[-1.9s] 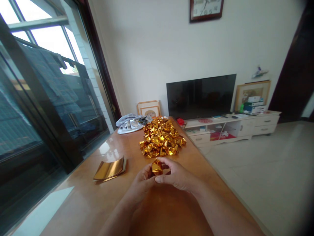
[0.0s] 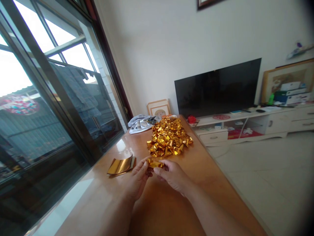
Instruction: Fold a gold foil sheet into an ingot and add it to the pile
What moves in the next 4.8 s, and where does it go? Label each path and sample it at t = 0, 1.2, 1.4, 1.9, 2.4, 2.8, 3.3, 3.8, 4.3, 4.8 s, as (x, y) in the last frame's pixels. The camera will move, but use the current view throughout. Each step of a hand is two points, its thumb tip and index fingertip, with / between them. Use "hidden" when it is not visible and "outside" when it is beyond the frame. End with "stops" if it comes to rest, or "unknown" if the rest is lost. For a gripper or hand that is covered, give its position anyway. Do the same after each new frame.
gold foil ingot: (156, 164) (155, 165) (155, 165) (155, 165) (156, 166) (155, 166) (156, 169) (157, 170) stops
left hand: (147, 164)/(152, 159) (144, 162)/(148, 158) (144, 162)/(147, 157) (145, 163)/(149, 159) (146, 162)/(149, 160) (151, 166)/(151, 165) (151, 168)/(153, 167) (153, 169)/(156, 168) stops
right hand: (156, 169)/(154, 165) (156, 172)/(154, 162) (156, 173)/(155, 162) (156, 173)/(155, 164) (158, 173)/(155, 160) (158, 173)/(157, 158) (160, 166)/(159, 159) stops

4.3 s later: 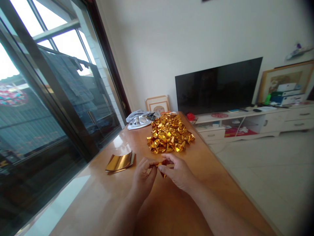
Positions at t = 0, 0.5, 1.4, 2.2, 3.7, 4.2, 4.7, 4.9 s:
gold foil ingot: (160, 167) (161, 168) (163, 175) (161, 176) (163, 178) stops
left hand: (157, 166)/(160, 166) (157, 167)/(161, 166) (160, 166)/(160, 166) (161, 166)/(160, 169) (162, 167)/(162, 171) (163, 168)/(163, 171) stops
right hand: (160, 167)/(161, 156) (160, 168)/(161, 157) (165, 165)/(164, 167) (166, 165)/(166, 170) (167, 166)/(168, 171) stops

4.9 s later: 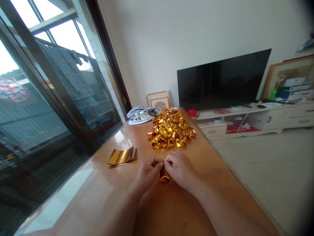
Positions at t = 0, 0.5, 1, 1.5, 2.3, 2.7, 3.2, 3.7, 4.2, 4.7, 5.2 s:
gold foil ingot: (164, 174) (162, 174) (158, 165) (164, 165) (167, 167) (167, 168) (167, 169) (164, 166) (165, 161) (163, 162) (164, 163)
left hand: (164, 164)/(164, 167) (162, 163)/(161, 167) (156, 156)/(155, 160) (158, 160)/(158, 162) (161, 164)/(163, 166) (160, 164)/(161, 167) (161, 164)/(161, 167) (158, 162)/(159, 166) (159, 161)/(159, 156) (155, 160)/(157, 162) (156, 162)/(158, 163)
right hand: (168, 163)/(169, 167) (166, 163)/(169, 169) (167, 155)/(165, 162) (166, 159)/(166, 163) (169, 161)/(170, 167) (169, 161)/(170, 169) (168, 161)/(170, 168) (168, 158)/(168, 165) (168, 155)/(168, 161) (166, 156)/(167, 163) (168, 154)/(168, 160)

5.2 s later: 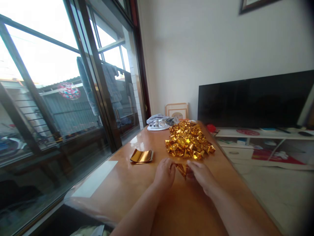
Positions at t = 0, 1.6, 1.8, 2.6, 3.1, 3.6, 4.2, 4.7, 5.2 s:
gold foil ingot: (182, 169) (168, 147) hidden hidden hidden hidden hidden hidden hidden
gold foil sheet with white back: (141, 156) (141, 156) (141, 156) (143, 153) (142, 153) (141, 152) (141, 152) (141, 152) (152, 150)
left hand: (174, 166)/(176, 168) (167, 143)/(166, 144) (165, 143)/(165, 144) (150, 158)/(146, 160) (149, 156)/(148, 161) (147, 156)/(145, 160) (146, 157)/(147, 160) (146, 156)/(145, 158) (148, 150)/(147, 151)
right hand: (187, 161)/(185, 168) (187, 162)/(187, 169) (187, 162)/(188, 169) (187, 164)/(189, 173) stops

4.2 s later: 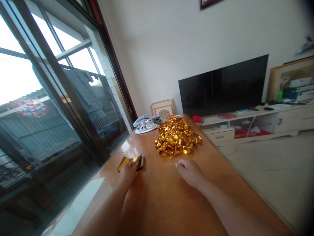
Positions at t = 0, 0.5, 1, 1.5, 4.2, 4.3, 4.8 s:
gold foil sheet with white back: (129, 161) (129, 162) (140, 157) (164, 171) (166, 170) stops
left hand: (136, 166)/(138, 169) (136, 165)/(136, 167) (134, 159)/(134, 160) (153, 158)/(154, 159) (165, 186)/(169, 188) stops
right hand: (178, 164)/(183, 172) (177, 165)/(183, 172) (177, 163)/(182, 171) (172, 164)/(171, 161) (178, 188)/(177, 184) (179, 187)/(177, 184) (176, 187)/(174, 186)

